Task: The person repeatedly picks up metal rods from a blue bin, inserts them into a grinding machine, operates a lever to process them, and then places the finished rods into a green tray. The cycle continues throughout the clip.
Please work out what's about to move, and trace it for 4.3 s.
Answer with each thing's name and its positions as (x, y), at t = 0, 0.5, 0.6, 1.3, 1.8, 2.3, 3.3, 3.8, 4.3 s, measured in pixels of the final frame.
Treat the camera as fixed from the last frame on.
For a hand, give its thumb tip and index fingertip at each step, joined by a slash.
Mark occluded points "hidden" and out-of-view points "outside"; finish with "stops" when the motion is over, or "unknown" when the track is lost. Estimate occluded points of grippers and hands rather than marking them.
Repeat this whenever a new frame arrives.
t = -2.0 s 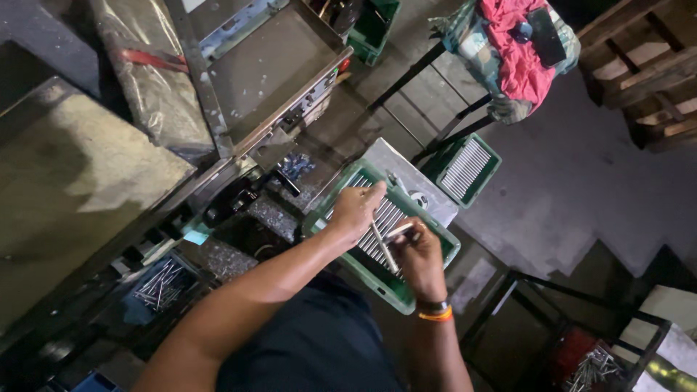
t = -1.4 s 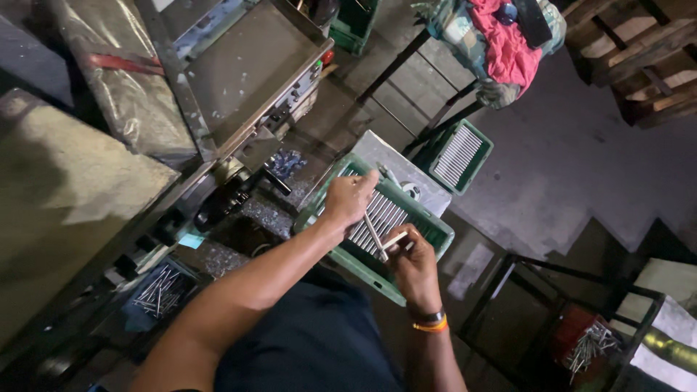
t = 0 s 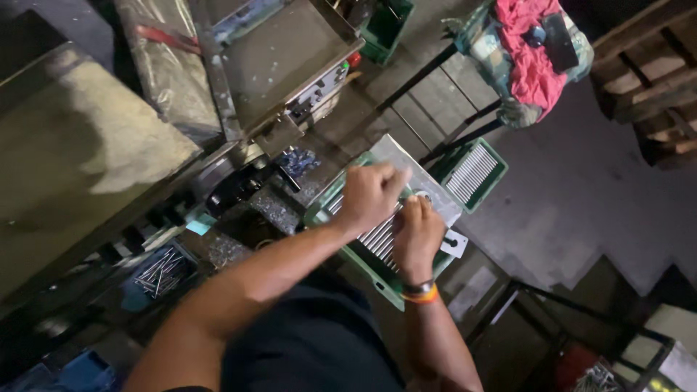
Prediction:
small metal drive clamp: (351, 187) (332, 169) (289, 158) (115, 316) outside outside (85, 340) (188, 268) (206, 232)
left hand: (406, 164)/(392, 186) (318, 135)/(328, 158) (273, 134)/(285, 153) (78, 311)/(110, 312) outside outside (63, 329)/(90, 347) (189, 282)/(193, 279) (221, 249)/(204, 244)
right hand: (407, 195)/(401, 216) (373, 207)/(373, 200) (370, 198)/(369, 188) (334, 182)/(340, 170) outside outside (136, 310)/(147, 306) (203, 240)/(208, 257) (283, 152)/(292, 169)

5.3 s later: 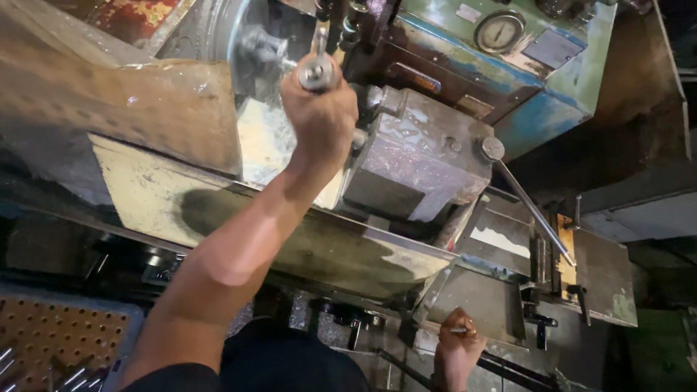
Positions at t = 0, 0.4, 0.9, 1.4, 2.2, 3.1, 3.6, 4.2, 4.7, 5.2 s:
steel rod: (317, 73) (333, 99) (338, 108) (332, 97) (321, 75) (327, 68) (327, 68) hidden hidden hidden
steel rod: hidden (304, 68) (325, 86) (322, 87) (317, 90) (394, 159) (482, 239) outside outside outside
small metal drive clamp: (317, 73) hidden hidden hidden (290, 61) (294, 52) (294, 52) hidden hidden hidden
small metal drive clamp: (280, 51) (280, 51) (294, 68) (293, 65) (276, 68) (273, 70) outside outside outside outside
small hex key: (458, 330) (485, 303) (506, 268) (522, 242) hidden hidden hidden hidden hidden hidden
left hand: (352, 85)/(338, 83) (327, 80)/(326, 87) (322, 81)/(326, 89) (321, 70)/(324, 77) (298, 63)/(301, 62) (261, 67)/(264, 75) (513, 184)/(508, 195) outside outside outside
right hand: (445, 323)/(452, 328) (499, 287)/(489, 273) (542, 247)/(562, 229) (532, 244)/(552, 233) (531, 250)/(558, 243) (420, 383)/(424, 374) (404, 376)/(414, 361) outside outside outside

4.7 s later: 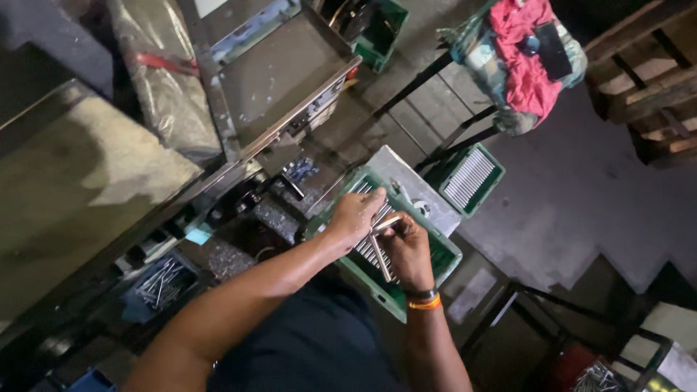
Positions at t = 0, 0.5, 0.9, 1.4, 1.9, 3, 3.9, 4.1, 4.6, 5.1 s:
flat metal snap gauge: (387, 224) (419, 223) (397, 230) (409, 237) (418, 241) (409, 239) (451, 245) stops
steel rod: (379, 255) (379, 249) (385, 245) (385, 226) (386, 236) (397, 268) hidden hidden hidden (358, 221)
small metal drive clamp: (366, 197) (361, 191) (371, 185) (372, 176) (367, 190) (389, 214) (372, 213) (380, 226) (338, 201) (301, 179)
left hand: (380, 191)/(377, 217) (379, 184)/(371, 216) (392, 179)/(375, 208) (391, 168)/(378, 196) (386, 182)/(374, 205) (408, 209)/(393, 233) (393, 208)/(382, 223) (398, 217)/(382, 225) (394, 174)/(385, 193) (290, 161)/(300, 178)
right hand: (385, 231)/(382, 225) (412, 230)/(407, 225) (397, 246)/(391, 235) (409, 258)/(405, 240) (415, 246)/(415, 242) (417, 240)/(414, 235) (448, 242)/(458, 240) (397, 230)/(388, 231) (397, 209)/(397, 227) (372, 218)/(370, 217)

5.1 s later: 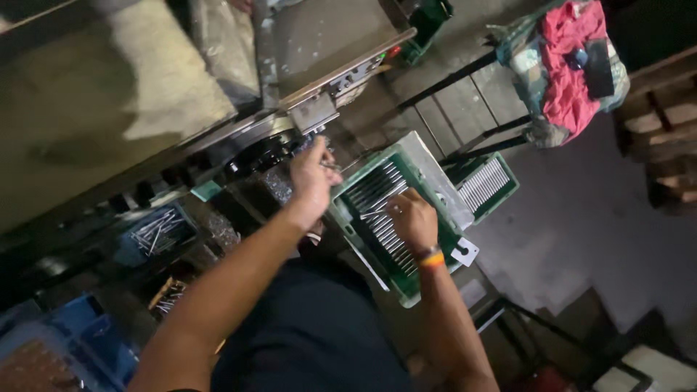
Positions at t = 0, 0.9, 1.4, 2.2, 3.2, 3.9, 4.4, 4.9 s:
small metal drive clamp: (327, 161) outside outside (88, 321) hidden hidden outside outside
left hand: (318, 142)/(325, 160) (80, 367)/(104, 352) outside (123, 264)/(152, 276) outside/(5, 5) outside outside outside
right hand: (390, 208)/(388, 207) (216, 219)/(217, 205) (95, 376)/(86, 379) (170, 261)/(169, 266) (302, 52)/(301, 80) outside outside outside

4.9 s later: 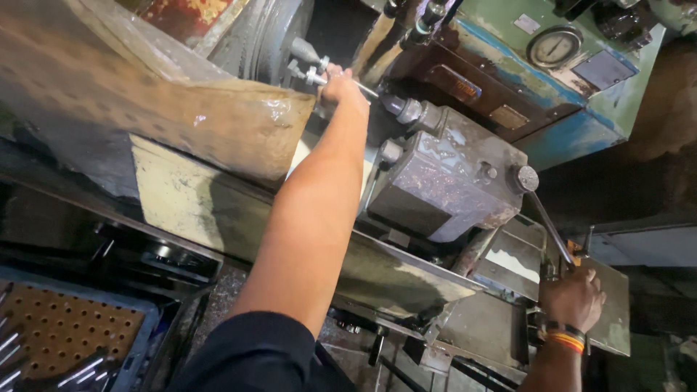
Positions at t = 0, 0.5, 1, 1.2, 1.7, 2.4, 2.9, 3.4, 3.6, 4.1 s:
steel rod: (340, 87) (347, 80) (446, 239) (524, 366) outside outside outside outside outside outside
small metal drive clamp: (313, 76) (313, 65) (495, 229) (662, 380) outside outside outside outside hidden hidden
long steel lever: (553, 233) (560, 227) (572, 252) (572, 252) hidden hidden hidden hidden hidden hidden
left hand: (329, 66)/(331, 63) (326, 62)/(331, 61) (486, 95)/(481, 113) (533, 314)/(524, 316) outside outside outside outside outside outside
right hand: (558, 274)/(579, 279) (549, 283)/(600, 266) outside outside outside outside outside outside outside outside

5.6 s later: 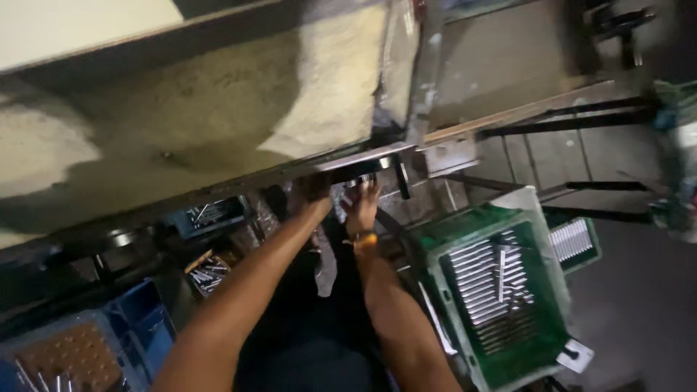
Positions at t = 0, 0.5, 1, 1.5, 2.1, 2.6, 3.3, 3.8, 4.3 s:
black handwheel: (357, 172) (358, 168) (360, 170) (355, 170) (355, 169) (359, 171) (376, 188) stops
left hand: (334, 171)/(336, 161) (335, 164)/(326, 147) (341, 177)/(336, 154) (338, 173)/(334, 149) (338, 178)/(332, 153) (339, 157)/(329, 147) (339, 195)/(336, 159) (406, 222)/(405, 202) (497, 258)/(482, 235)
right hand: (346, 190)/(361, 176) (354, 165)/(376, 165) (366, 173)/(377, 168) (352, 173)/(373, 171) (354, 173)/(370, 166) (378, 172)/(367, 163) (427, 189)/(453, 170) (443, 235)/(452, 212) (495, 291)/(514, 288)

